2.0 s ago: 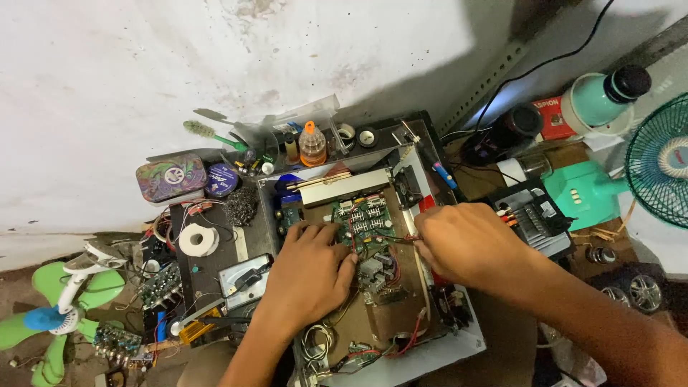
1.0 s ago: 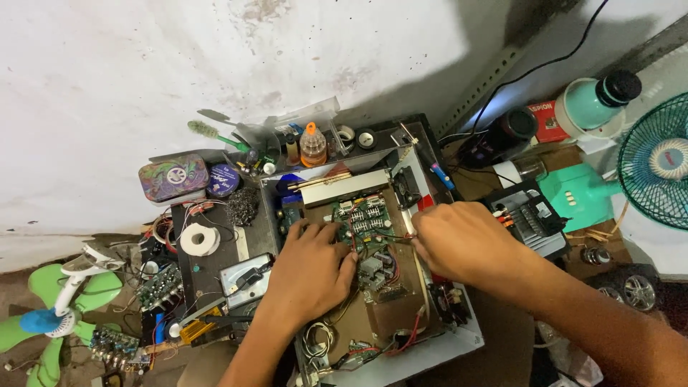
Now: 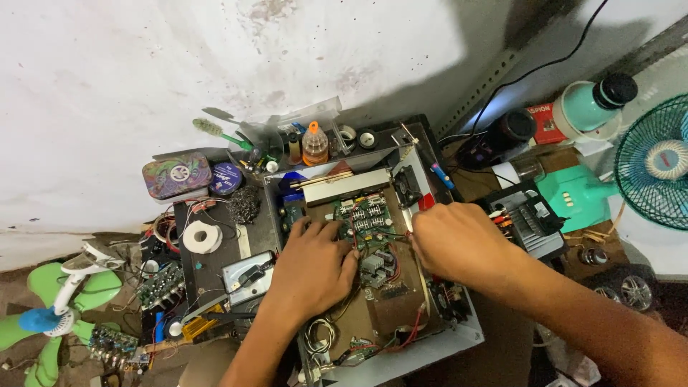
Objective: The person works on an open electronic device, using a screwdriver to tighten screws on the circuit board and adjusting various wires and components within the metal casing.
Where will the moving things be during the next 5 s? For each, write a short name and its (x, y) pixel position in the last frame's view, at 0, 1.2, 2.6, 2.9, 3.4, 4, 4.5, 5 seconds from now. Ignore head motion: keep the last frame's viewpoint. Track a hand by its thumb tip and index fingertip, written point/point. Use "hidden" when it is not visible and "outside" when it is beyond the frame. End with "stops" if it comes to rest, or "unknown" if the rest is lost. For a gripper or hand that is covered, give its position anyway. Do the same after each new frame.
left hand: (352, 253)/(348, 255) (348, 255)/(346, 255) (348, 261)/(333, 284) (348, 261)/(334, 271) (349, 264)/(341, 253) (355, 256)/(348, 251) (399, 250)/(400, 222) (429, 239)/(427, 234)
right hand: (422, 237)/(435, 243) (429, 231)/(434, 235) (448, 240)/(457, 229) (437, 234)/(435, 230) (432, 232)/(438, 236) (412, 228)/(413, 233) (402, 225)/(422, 212) (408, 218)/(412, 223)

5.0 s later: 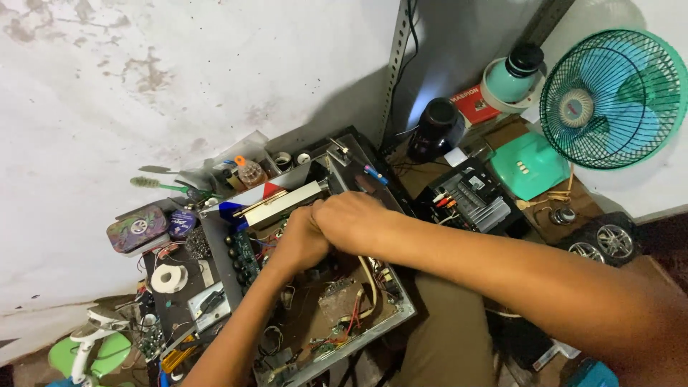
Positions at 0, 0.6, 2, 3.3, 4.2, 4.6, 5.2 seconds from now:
left hand: (343, 232)/(339, 228) (334, 227)/(336, 242) (335, 236)/(334, 237) (337, 233)/(339, 235) (336, 232)/(337, 228) (334, 237)/(335, 236) (342, 235)/(337, 237)
right hand: (328, 219)/(335, 222) (336, 221)/(345, 223) (339, 222)/(345, 231) (333, 226)/(337, 225) (335, 225)/(338, 229) (330, 235)/(330, 236) (334, 232)/(338, 232)

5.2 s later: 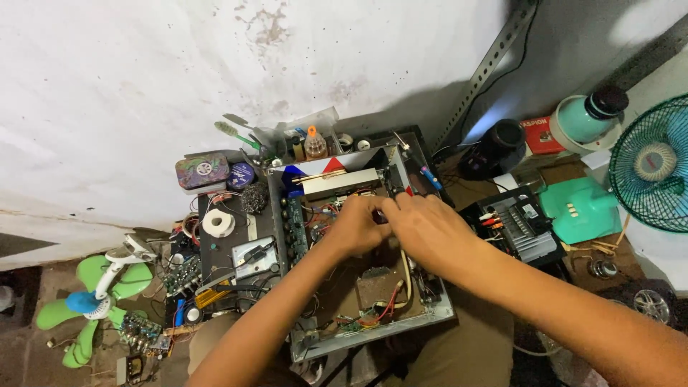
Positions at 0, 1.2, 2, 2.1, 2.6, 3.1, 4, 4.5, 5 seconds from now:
right hand: (395, 218)/(398, 219) (409, 218)/(411, 228) (405, 217)/(406, 224) (409, 220)/(411, 228) (409, 221)/(412, 230) (404, 220)/(407, 225) (405, 217)/(407, 220) (400, 217)/(401, 218) (394, 216)/(394, 216)

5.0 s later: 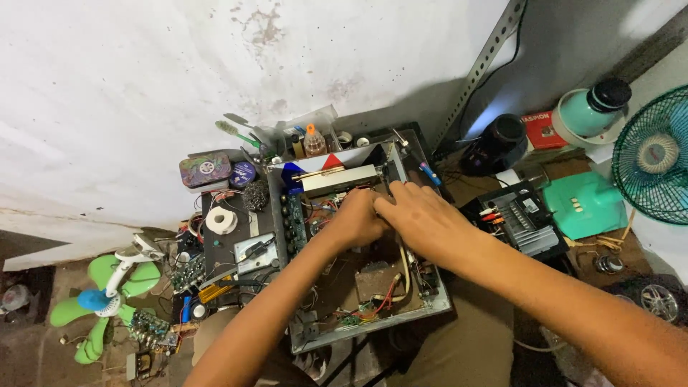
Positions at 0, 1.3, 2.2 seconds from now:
orange-handled screwdriver: hidden (488, 192) (561, 204)
left hand: (390, 219)/(394, 221) (375, 233)/(374, 235) (377, 225)/(375, 237)
right hand: (389, 210)/(390, 210) (490, 198)/(495, 186) (579, 202)/(589, 188)

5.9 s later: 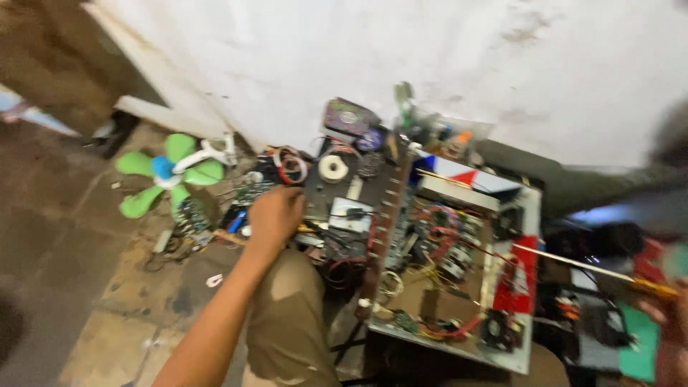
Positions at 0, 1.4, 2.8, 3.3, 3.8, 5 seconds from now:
orange-handled screwdriver: (623, 278) (519, 223) (507, 235) (491, 232) (487, 226) (583, 242)
left hand: (300, 199)/(303, 194) (359, 200)/(365, 192) (418, 197)/(430, 194) (417, 198)/(429, 196) (419, 200)/(431, 199) (449, 263)/(475, 233)
right hand: (679, 293)/(676, 278) (532, 220)/(533, 215) (527, 234)/(520, 229) (499, 231)/(496, 226) (487, 226)/(490, 220) (615, 245)/(616, 240)

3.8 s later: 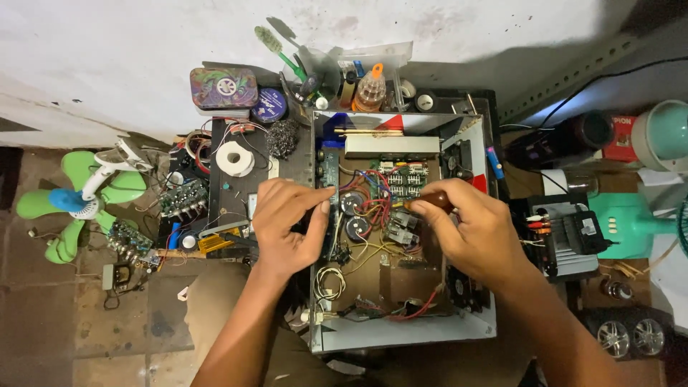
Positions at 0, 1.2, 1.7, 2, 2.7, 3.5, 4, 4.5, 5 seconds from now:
orange-handled screwdriver: (417, 202) (535, 196) (594, 214) (602, 217) (609, 222) (563, 234) (502, 258) (521, 225) (607, 269)
left hand: (324, 196)/(337, 193) (391, 245)/(412, 205) (381, 225)/(412, 217) (413, 251)/(420, 215) (411, 258)/(418, 220) (403, 264)/(408, 228) (402, 266)/(410, 230) (406, 260)/(415, 227) (407, 252)/(413, 214)
right hand: (417, 203)/(420, 193) (574, 192)/(575, 185) (653, 206)/(644, 203) (660, 209)/(652, 206) (669, 213)/(660, 208) (616, 225)/(604, 216) (522, 263)/(522, 245) (556, 225)/(554, 213) outside/(634, 235)

